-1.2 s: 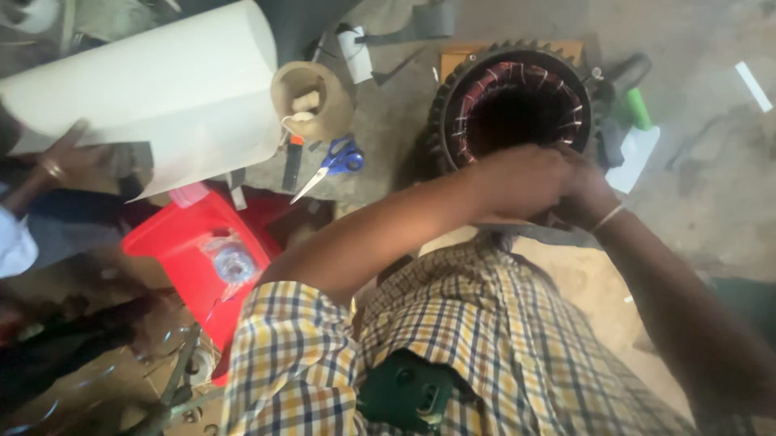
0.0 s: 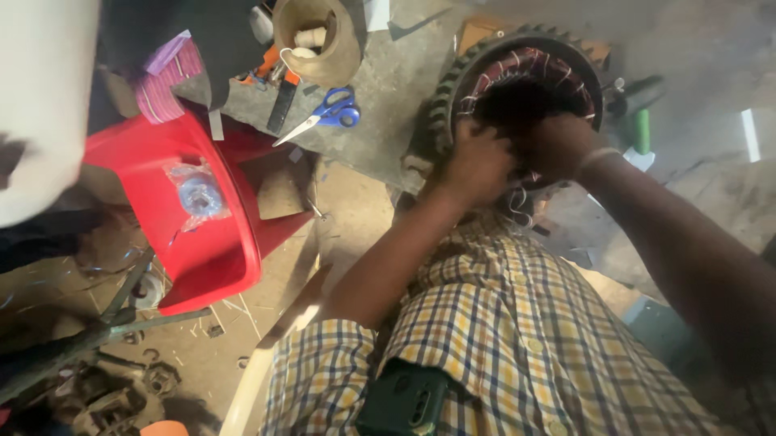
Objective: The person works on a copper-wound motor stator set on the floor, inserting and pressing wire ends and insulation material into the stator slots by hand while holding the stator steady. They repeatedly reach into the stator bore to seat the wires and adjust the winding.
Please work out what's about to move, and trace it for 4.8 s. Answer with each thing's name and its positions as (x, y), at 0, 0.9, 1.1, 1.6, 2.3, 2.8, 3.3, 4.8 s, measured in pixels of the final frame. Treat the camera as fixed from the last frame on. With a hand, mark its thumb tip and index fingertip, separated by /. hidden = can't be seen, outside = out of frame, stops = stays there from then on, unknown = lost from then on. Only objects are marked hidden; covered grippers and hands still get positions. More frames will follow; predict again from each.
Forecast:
mallet with green handle: (640, 124) (640, 124) (640, 124) (630, 118) (582, 232) (555, 217) (560, 157) (592, 86)
white binding string: (519, 200) (548, 167) (552, 133) (531, 151) (555, 157) (558, 154) (528, 193) (525, 194)
left hand: (514, 178)/(502, 172) (523, 173)/(527, 160) (522, 153)/(527, 142) (495, 148)/(487, 144) (520, 144)/(515, 146) (524, 140)/(520, 138) (525, 237)/(525, 233) (521, 225)/(518, 221)
right hand: (524, 173)/(540, 157) (590, 161)/(574, 148) (611, 140)/(607, 139) (621, 122)/(646, 116) (536, 252)/(533, 244) (542, 244)/(544, 239) (577, 162)/(586, 150) (558, 148)/(564, 125)

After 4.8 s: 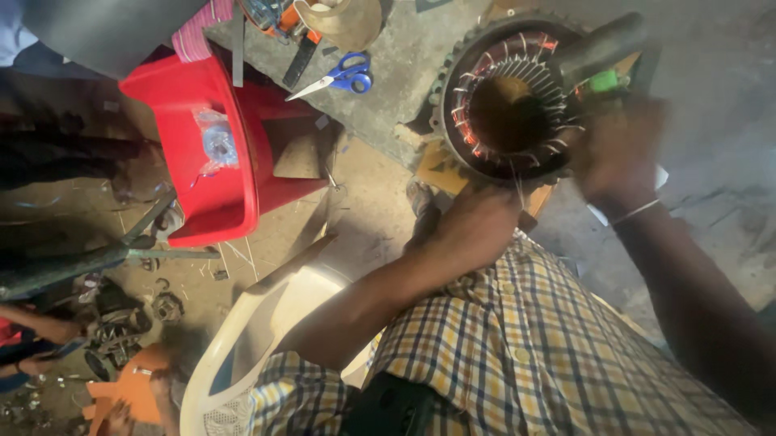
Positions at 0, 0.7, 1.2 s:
mallet with green handle: (603, 80) (613, 92) (613, 92)
white binding string: (519, 188) (517, 204) (521, 205)
left hand: (508, 218)/(508, 214) (517, 167)/(505, 157) (523, 170)/(510, 161)
right hand: (560, 144)/(569, 119) (540, 242)/(522, 222) (575, 226)/(560, 206)

